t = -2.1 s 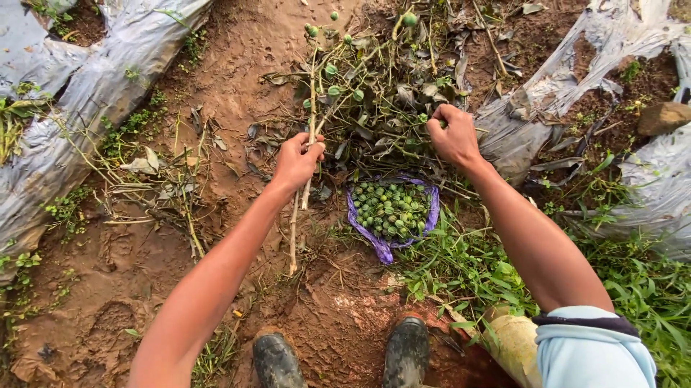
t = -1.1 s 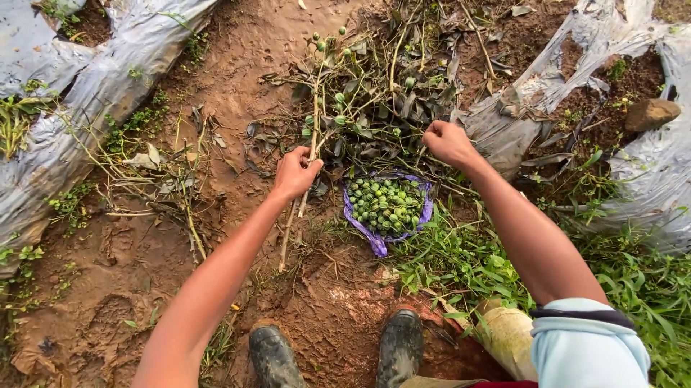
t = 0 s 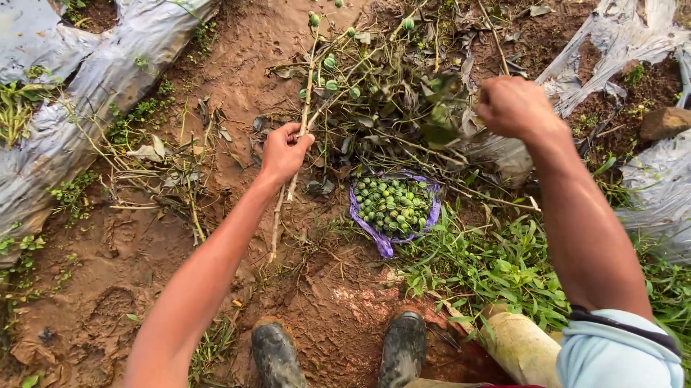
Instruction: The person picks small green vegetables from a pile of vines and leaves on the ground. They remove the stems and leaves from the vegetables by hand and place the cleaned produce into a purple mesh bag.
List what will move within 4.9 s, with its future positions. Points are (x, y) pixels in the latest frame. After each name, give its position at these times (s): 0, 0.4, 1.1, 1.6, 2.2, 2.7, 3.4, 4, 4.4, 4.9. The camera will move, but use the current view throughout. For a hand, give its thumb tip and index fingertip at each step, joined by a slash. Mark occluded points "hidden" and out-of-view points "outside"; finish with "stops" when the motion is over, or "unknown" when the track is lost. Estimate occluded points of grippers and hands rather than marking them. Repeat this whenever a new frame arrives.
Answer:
forked woody branch with green fruits: (307, 106) (332, 137) (360, 232) stops
thin leafy sprig with green fruits: (445, 108) (472, 93) (370, 95) (358, 142) (342, 141) (355, 157) (358, 143) (373, 152) (368, 150) (364, 151)
small round green eggplant: hidden hidden hidden hidden hidden hidden hidden (400, 113) (391, 117) (386, 122)
small round green eggplant: hidden hidden hidden hidden hidden hidden hidden (370, 107) (370, 101) (350, 104)
left hand: (309, 138)/(309, 132) (327, 160)/(324, 152) (332, 191)/(326, 173) (363, 131)/(344, 121) (342, 145)/(338, 131) (345, 171)/(345, 138) (345, 157)/(355, 122) (355, 166)/(370, 132) (362, 143)/(368, 125) (364, 128)/(366, 122)
right hand: (478, 113)/(485, 116) (511, 97)/(516, 100) (406, 114)/(412, 115) (364, 176)/(371, 173) (399, 185)/(396, 180) (408, 210)/(402, 204) (386, 146)/(371, 146) (385, 116)/(388, 112) (375, 128)/(380, 113) (371, 134)/(371, 117)

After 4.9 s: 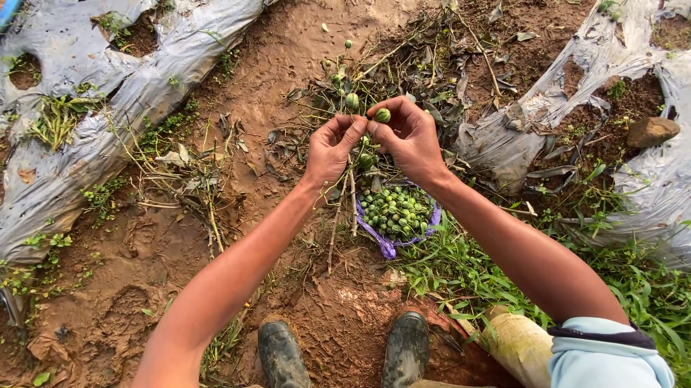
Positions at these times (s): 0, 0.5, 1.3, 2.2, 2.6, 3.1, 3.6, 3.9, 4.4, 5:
thin leafy sprig with green fruits: (364, 142) (363, 139) (363, 140) (345, 151) (343, 150) (351, 156) (357, 150) stops
small round green eggplant: (382, 115) (381, 111) (379, 117) (397, 179) hidden hidden hidden hidden hidden hidden
small round green eggplant: (352, 101) (352, 101) (356, 106) (345, 116) (343, 124) (354, 130) (361, 129) (361, 131) (368, 121) (366, 126)
left hand: (365, 122)/(366, 119) (366, 123)/(366, 118) (370, 127)/(369, 127) (351, 141)/(349, 142) (347, 146)/(346, 147) (355, 150)/(354, 151) (358, 143)/(359, 142) (354, 147)/(357, 146) (364, 140)/(365, 140) (358, 141)/(360, 141)
right hand: (370, 125)/(370, 112) (370, 120)/(373, 124) (375, 125)/(377, 126) (402, 188)/(406, 186) (413, 198)/(415, 195) (415, 201)/(415, 201) (372, 145)/(368, 145) (358, 140)/(360, 137) (363, 133)/(365, 132) (357, 134)/(364, 132)

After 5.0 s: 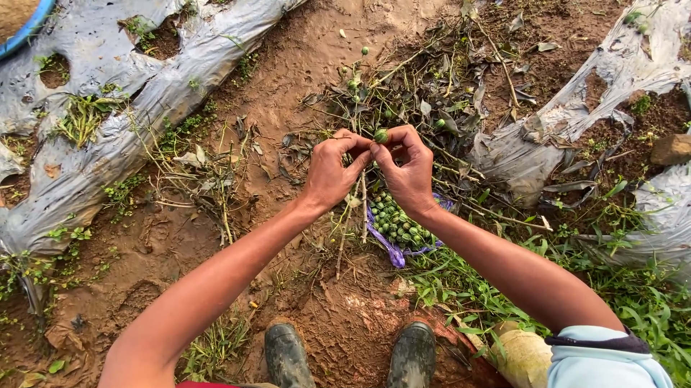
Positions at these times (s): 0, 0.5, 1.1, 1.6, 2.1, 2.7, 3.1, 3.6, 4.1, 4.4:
thin leafy sprig with green fruits: (369, 160) (367, 159) (366, 159) (367, 159) (369, 161) (356, 175) (357, 168) (360, 173) (335, 161) (349, 119)
small round green eggplant: (381, 136) (378, 134) (374, 135) (377, 137) (379, 136) (417, 181) hidden hidden hidden hidden
small round green eggplant: hidden hidden hidden hidden hidden (354, 193) (355, 187) (351, 193) (323, 174) (330, 134)
left hand: (373, 150)/(375, 150) (371, 150)/(375, 149) (367, 150)/(373, 153) (368, 150)/(370, 156) (371, 150)/(373, 156) (365, 149)/(363, 155) (366, 141)/(365, 147) (381, 148)/(379, 153) (337, 120)/(343, 122) (279, 106)/(301, 107)
right hand: (373, 143)/(379, 142) (372, 142)/(375, 141) (370, 141)/(373, 142) (373, 142)/(374, 145) (376, 142)/(377, 145) (419, 189)/(420, 189) (427, 200)/(428, 200) (376, 150)/(371, 155) (365, 165)/(360, 159) (383, 131)/(386, 121)

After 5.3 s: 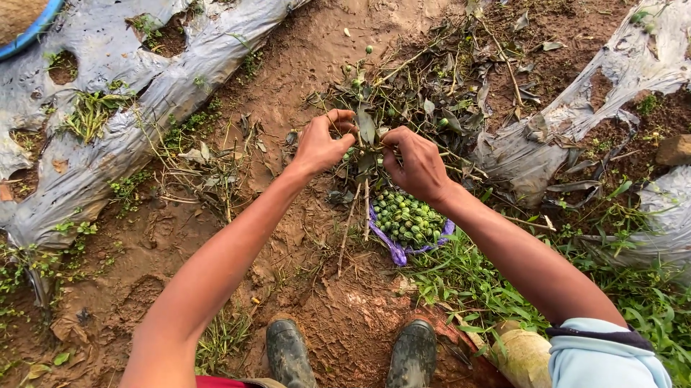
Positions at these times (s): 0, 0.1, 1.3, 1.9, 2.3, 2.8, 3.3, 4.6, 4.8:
thin leafy sprig with green fruits: (364, 129) (364, 132) (369, 124) (377, 121) (381, 122) (382, 123) (378, 122) (374, 124) (376, 105)
small round green eggplant: hidden hidden (371, 113) (388, 109) (392, 112) (394, 110) (396, 105) hidden hidden
left hand: (352, 142)/(357, 121) (354, 137)/(358, 126) (372, 130)/(371, 128) (376, 124)/(374, 128) (377, 126)/(380, 131) (375, 127)/(379, 130) (370, 128)/(374, 131) (342, 99)/(338, 103) (337, 92)/(333, 96)
right hand: (388, 149)/(387, 145) (387, 147)/(388, 140) (377, 125)/(371, 125) (380, 120)/(384, 123) (384, 118)/(386, 123) (385, 117)/(385, 121) (387, 116)/(388, 118) (421, 197)/(423, 196) (386, 178)/(384, 176)

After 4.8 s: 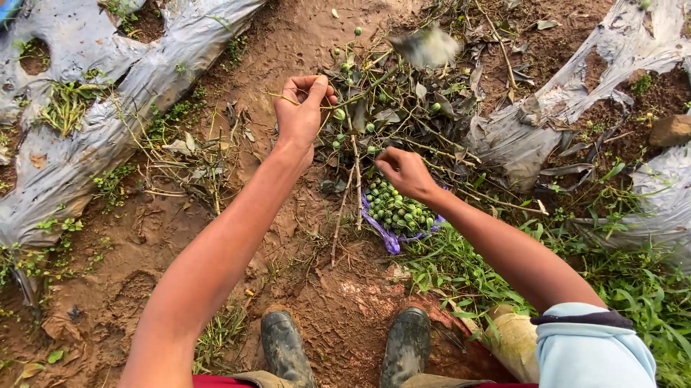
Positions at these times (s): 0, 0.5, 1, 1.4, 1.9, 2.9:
thin leafy sprig with green fruits: (365, 92) (350, 99) (406, 81) (385, 82) (379, 112) (385, 131)
small round green eggplant: (339, 114) (369, 110) (412, 71) (386, 89) (375, 96) (390, 81)
left hand: (323, 78)/(319, 83) (341, 80)/(338, 87) (354, 93)/(382, 149) (337, 65)/(332, 54) (365, 125)/(368, 121) (381, 121)/(381, 127)
right hand: (378, 167)/(376, 165) (368, 119)/(368, 107) (414, 80)/(415, 72) (393, 99)/(391, 86) (381, 104)/(374, 93) (392, 88)/(389, 95)

